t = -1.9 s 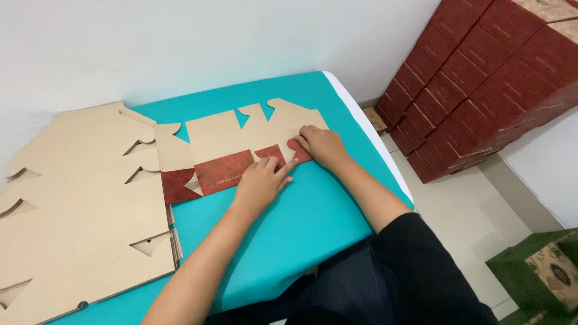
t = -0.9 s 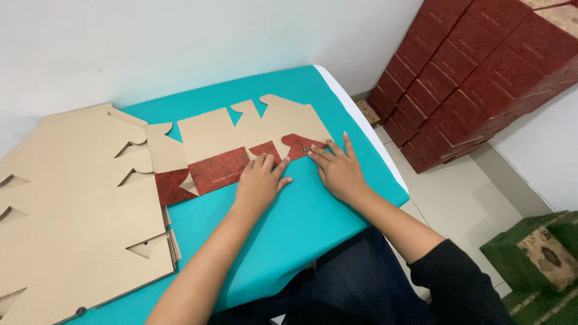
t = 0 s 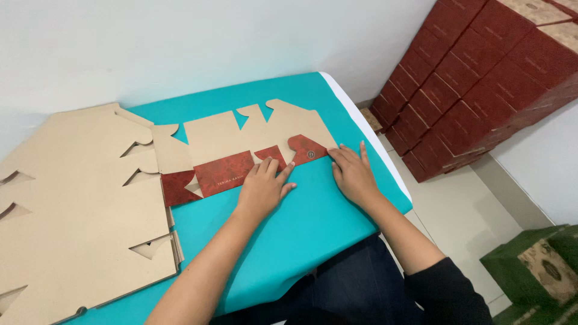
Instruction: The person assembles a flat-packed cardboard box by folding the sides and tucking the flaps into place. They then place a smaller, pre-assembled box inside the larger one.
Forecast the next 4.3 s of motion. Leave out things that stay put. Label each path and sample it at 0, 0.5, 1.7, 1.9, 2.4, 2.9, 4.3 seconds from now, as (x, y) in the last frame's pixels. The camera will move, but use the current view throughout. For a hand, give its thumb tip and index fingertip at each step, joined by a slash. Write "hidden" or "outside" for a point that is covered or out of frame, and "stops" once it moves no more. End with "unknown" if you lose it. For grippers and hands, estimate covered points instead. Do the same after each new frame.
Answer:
red and tan cardboard box blank: (246, 147) (245, 145) (252, 166) (260, 159) (242, 157) stops
left hand: (293, 186)/(291, 166) (285, 197)/(264, 184) (292, 230)/(267, 211) (275, 214)/(253, 204) (228, 209)/(222, 201) (242, 236)/(233, 216) (235, 244)/(233, 212)
right hand: (334, 164)/(327, 153) (318, 213)/(310, 209) (304, 220)/(299, 202) (297, 228)/(292, 209) (273, 232)/(262, 216) (280, 224)/(271, 216) (286, 220)/(281, 204)

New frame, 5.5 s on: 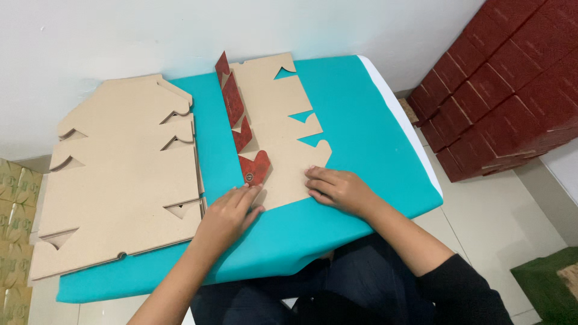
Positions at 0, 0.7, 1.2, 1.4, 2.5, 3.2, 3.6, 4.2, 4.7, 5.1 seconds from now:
red and tan cardboard box blank: (273, 133) (273, 131) (273, 132) (272, 132) (274, 129) (274, 130) (273, 130) (302, 135) (296, 131) (298, 136)
left hand: (261, 207)/(261, 187) (252, 204)/(258, 184) (267, 207)/(261, 196) (263, 200)/(258, 194) (261, 215)/(268, 199) (257, 216)/(256, 203) (271, 223)/(256, 198) (273, 200)/(232, 171) (234, 165)/(225, 147) (229, 165)/(225, 148)
right hand: (307, 192)/(308, 185) (307, 198)/(308, 186) (305, 194)/(306, 192) (305, 189)/(309, 188) (284, 201)/(283, 198) (318, 193)/(312, 189) (332, 172)/(318, 164) (321, 206)/(307, 196) (273, 188)/(266, 174) (268, 188)/(263, 169)

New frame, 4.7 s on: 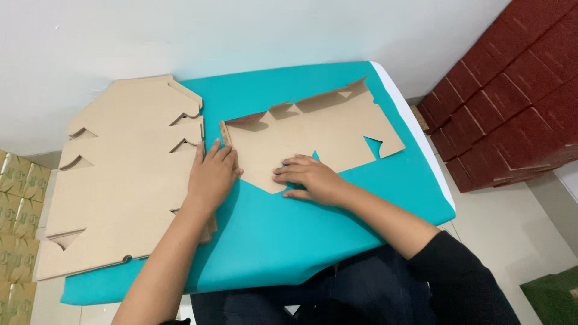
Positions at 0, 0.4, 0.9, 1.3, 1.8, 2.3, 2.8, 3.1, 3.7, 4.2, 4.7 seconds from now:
left hand: (243, 169)/(235, 151) (239, 170)/(235, 152) (239, 169)/(235, 152) (238, 169)/(235, 153) (238, 171)/(234, 153) (233, 171)/(235, 156) (238, 165)/(235, 158) (239, 168)/(234, 158) (232, 172)/(231, 159) (232, 172)/(242, 164) (233, 173)/(242, 165)
right hand: (283, 196)/(275, 180) (278, 195)/(272, 176) (272, 196)/(268, 179) (274, 182)/(272, 174) (283, 192)/(281, 189) (271, 185)/(267, 183) (275, 145)/(273, 146) (269, 153)/(266, 138) (265, 171)/(259, 164) (260, 179)/(256, 172) (275, 176)/(267, 171)

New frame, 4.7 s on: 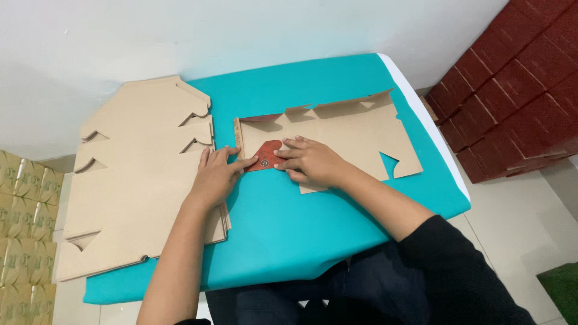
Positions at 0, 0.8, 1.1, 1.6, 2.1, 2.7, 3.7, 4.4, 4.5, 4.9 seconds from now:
red and tan cardboard box blank: (323, 139) (325, 136) (322, 137) (321, 141) (320, 139) (320, 138) (322, 139) (308, 141) stops
left hand: (244, 171)/(253, 163) (273, 176)/(268, 162) (289, 191)/(287, 166) (290, 191)/(287, 166) (297, 194)/(290, 164) (297, 190)/(293, 167) (298, 190)/(294, 165) (320, 190)/(307, 159) (320, 195)/(305, 158) (323, 190)/(318, 151)
right hand: (287, 172)/(278, 168) (324, 195)/(314, 160) (319, 198)/(309, 169) (316, 191)/(313, 182) (309, 136)/(308, 141) (308, 151)/(310, 147) (336, 166)/(333, 165) (363, 184)/(359, 155) (367, 183)/(363, 152) (366, 184)/(364, 151)

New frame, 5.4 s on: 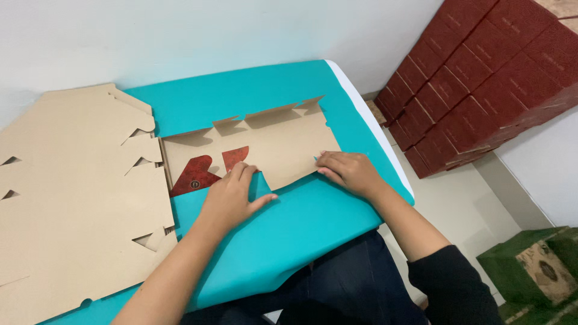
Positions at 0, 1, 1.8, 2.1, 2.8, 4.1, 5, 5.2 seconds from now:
left hand: (274, 199)/(254, 168) (277, 190)/(264, 167) (276, 192)/(264, 166) (275, 191)/(265, 165) (285, 194)/(265, 165) (323, 174)/(315, 154) (288, 147)/(287, 134) (288, 147)/(289, 137)
right hand: (318, 170)/(315, 164) (295, 140)/(291, 136) (320, 157)/(316, 158) (347, 152)/(330, 142) (339, 154)/(338, 150) (335, 144)/(343, 134) (326, 141)/(331, 132) (315, 144)/(319, 136)

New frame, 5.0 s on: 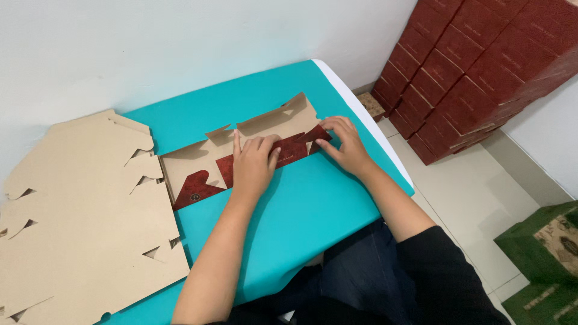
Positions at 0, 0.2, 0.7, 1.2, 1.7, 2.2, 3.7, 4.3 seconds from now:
red and tan cardboard box blank: (242, 152) (242, 153) (240, 152) (239, 152) (238, 152) (238, 151) (236, 144) (236, 141)
left hand: (280, 150)/(278, 139) (280, 151)/(279, 141) (281, 154)/(280, 143) (281, 154)/(280, 144) (265, 156)/(259, 154) (243, 175)/(231, 154) (270, 158)/(268, 132) (274, 156)/(263, 142)
right hand: (316, 141)/(320, 132) (306, 145)/(308, 137) (303, 143)/(300, 132) (299, 145)/(294, 136) (292, 145)/(283, 139) (298, 142)/(285, 139) (300, 146)/(285, 145) (299, 145)/(287, 140)

